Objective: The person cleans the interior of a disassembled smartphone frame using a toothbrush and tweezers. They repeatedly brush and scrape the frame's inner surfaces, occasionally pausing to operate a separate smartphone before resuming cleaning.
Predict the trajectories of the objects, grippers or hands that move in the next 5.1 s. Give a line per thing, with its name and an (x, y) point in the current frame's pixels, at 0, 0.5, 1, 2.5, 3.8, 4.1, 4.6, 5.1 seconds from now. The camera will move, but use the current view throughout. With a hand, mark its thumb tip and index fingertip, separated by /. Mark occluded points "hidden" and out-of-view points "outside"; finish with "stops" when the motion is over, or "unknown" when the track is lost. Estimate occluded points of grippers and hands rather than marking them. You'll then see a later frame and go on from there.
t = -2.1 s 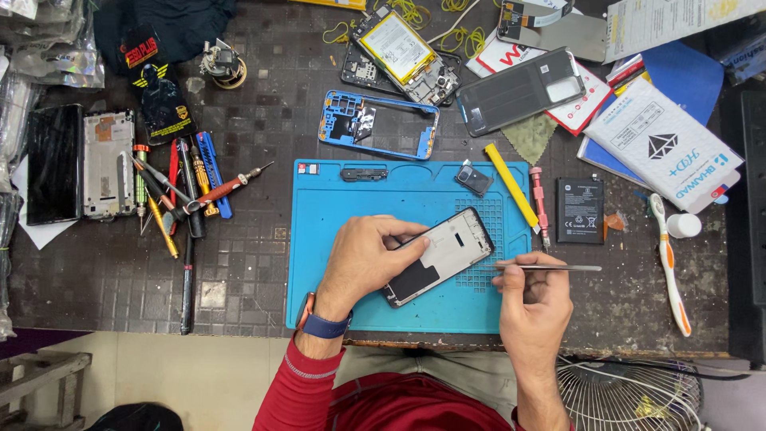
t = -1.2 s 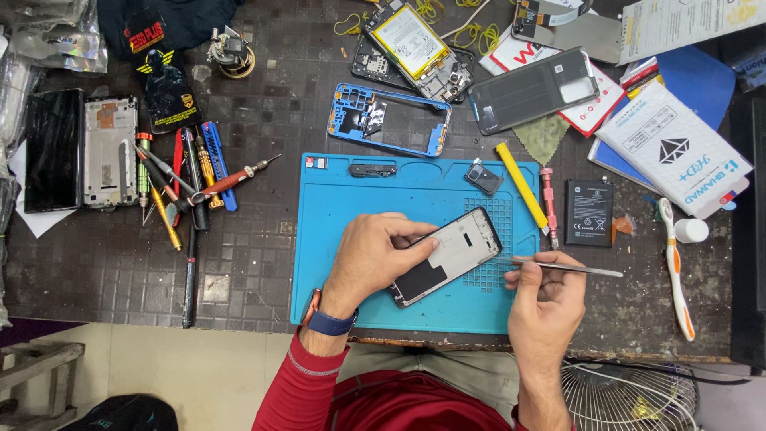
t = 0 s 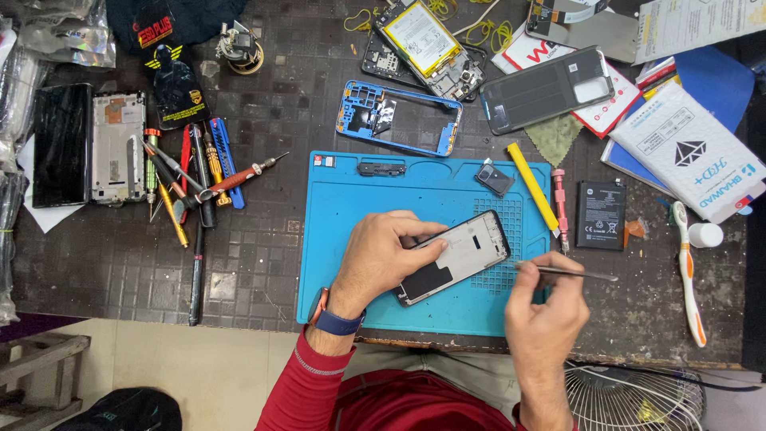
metal tweezers: (565, 272) (534, 277) (555, 267) (567, 263) (551, 272) (553, 275) (564, 272) (549, 271)
right hand: (530, 261)/(539, 260) (497, 274)/(498, 276) (516, 266)/(524, 264) (525, 262)/(530, 263) (516, 268)/(517, 272) (514, 268)/(514, 274) (525, 263)/(529, 265) (516, 264)/(516, 269)

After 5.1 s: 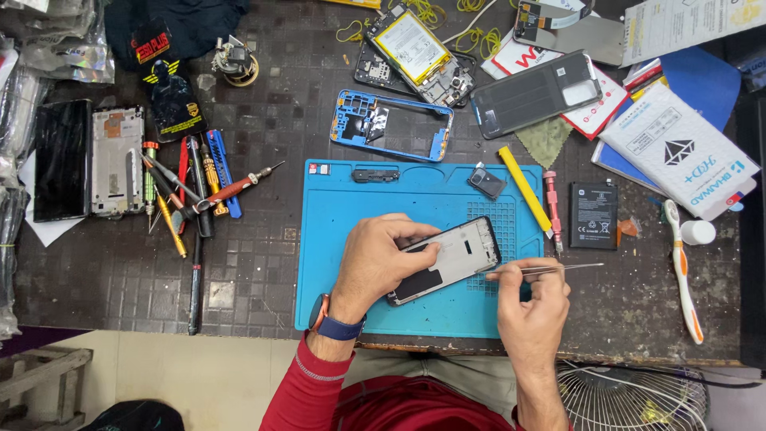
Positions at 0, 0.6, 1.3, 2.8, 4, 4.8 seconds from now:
black and silver smartphone frame: (443, 261) (441, 261) (442, 261) (446, 233) stops
metal tweezers: (545, 269) (549, 270) (537, 269) (584, 263) stops
left hand: (437, 248)/(434, 233) (435, 248)/(433, 232) (438, 248)/(435, 232) (431, 228)/(423, 211) stops
right hand: (512, 264)/(512, 269) (512, 263)/(512, 269) (502, 267)/(499, 274) (341, 350)/(354, 305) stops

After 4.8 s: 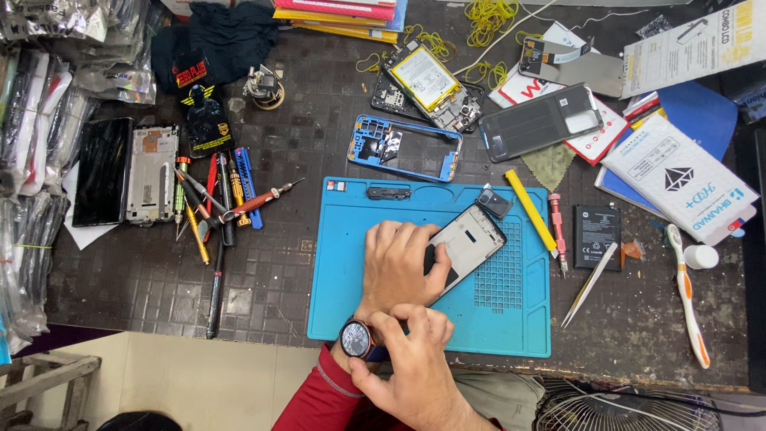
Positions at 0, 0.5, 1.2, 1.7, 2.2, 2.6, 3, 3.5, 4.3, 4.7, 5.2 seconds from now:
black and silver smartphone frame: (456, 251) (457, 252) (456, 251) (452, 251) (449, 247) (446, 259) (446, 260) (447, 259) (446, 259) (447, 259) (439, 246)
metal tweezers: (590, 285) (590, 285) (590, 285) (592, 279) (611, 291) (518, 303) (501, 292) (496, 296) (467, 308) (466, 309) (481, 315)
left hand: (443, 247)/(435, 231) (442, 246)/(435, 230) (439, 245)/(434, 232) (434, 243)/(429, 232) (430, 242)/(426, 227) (432, 248)/(429, 234) (432, 248)/(430, 235) (432, 247)/(430, 234) (433, 246)/(429, 233) (433, 247)/(429, 235) (419, 241)/(416, 225)
right hand: (355, 365)/(369, 316) (354, 365)/(370, 316) (373, 364)/(396, 309) (567, 293)/(600, 285) (601, 313)/(609, 297) (495, 306)/(503, 296) (476, 293)/(488, 285) (470, 297)/(482, 288) (443, 313)/(452, 307) (442, 314)/(450, 308) (475, 315)/(462, 313)

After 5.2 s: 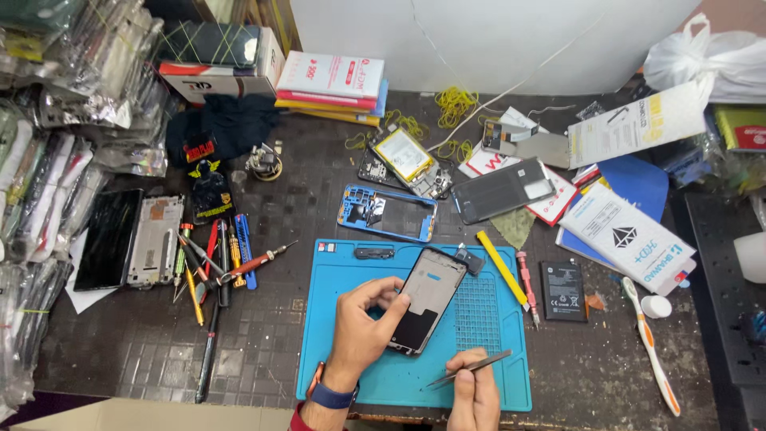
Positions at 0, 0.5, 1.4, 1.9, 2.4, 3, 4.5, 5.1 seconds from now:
black and silver smartphone frame: (425, 300) (410, 303) (407, 309) (413, 299) stops
metal tweezers: (469, 368) (457, 363) (467, 373) (492, 375) (501, 360) stops
left hand: (406, 297)/(403, 282) (394, 309)/(402, 289) (393, 317)/(406, 290) (400, 302)/(398, 291) stops
right hand: (465, 369)/(453, 367) (447, 358)/(445, 356) (452, 365)/(456, 363) (469, 373)/(471, 364) (475, 355)/(484, 351) stops

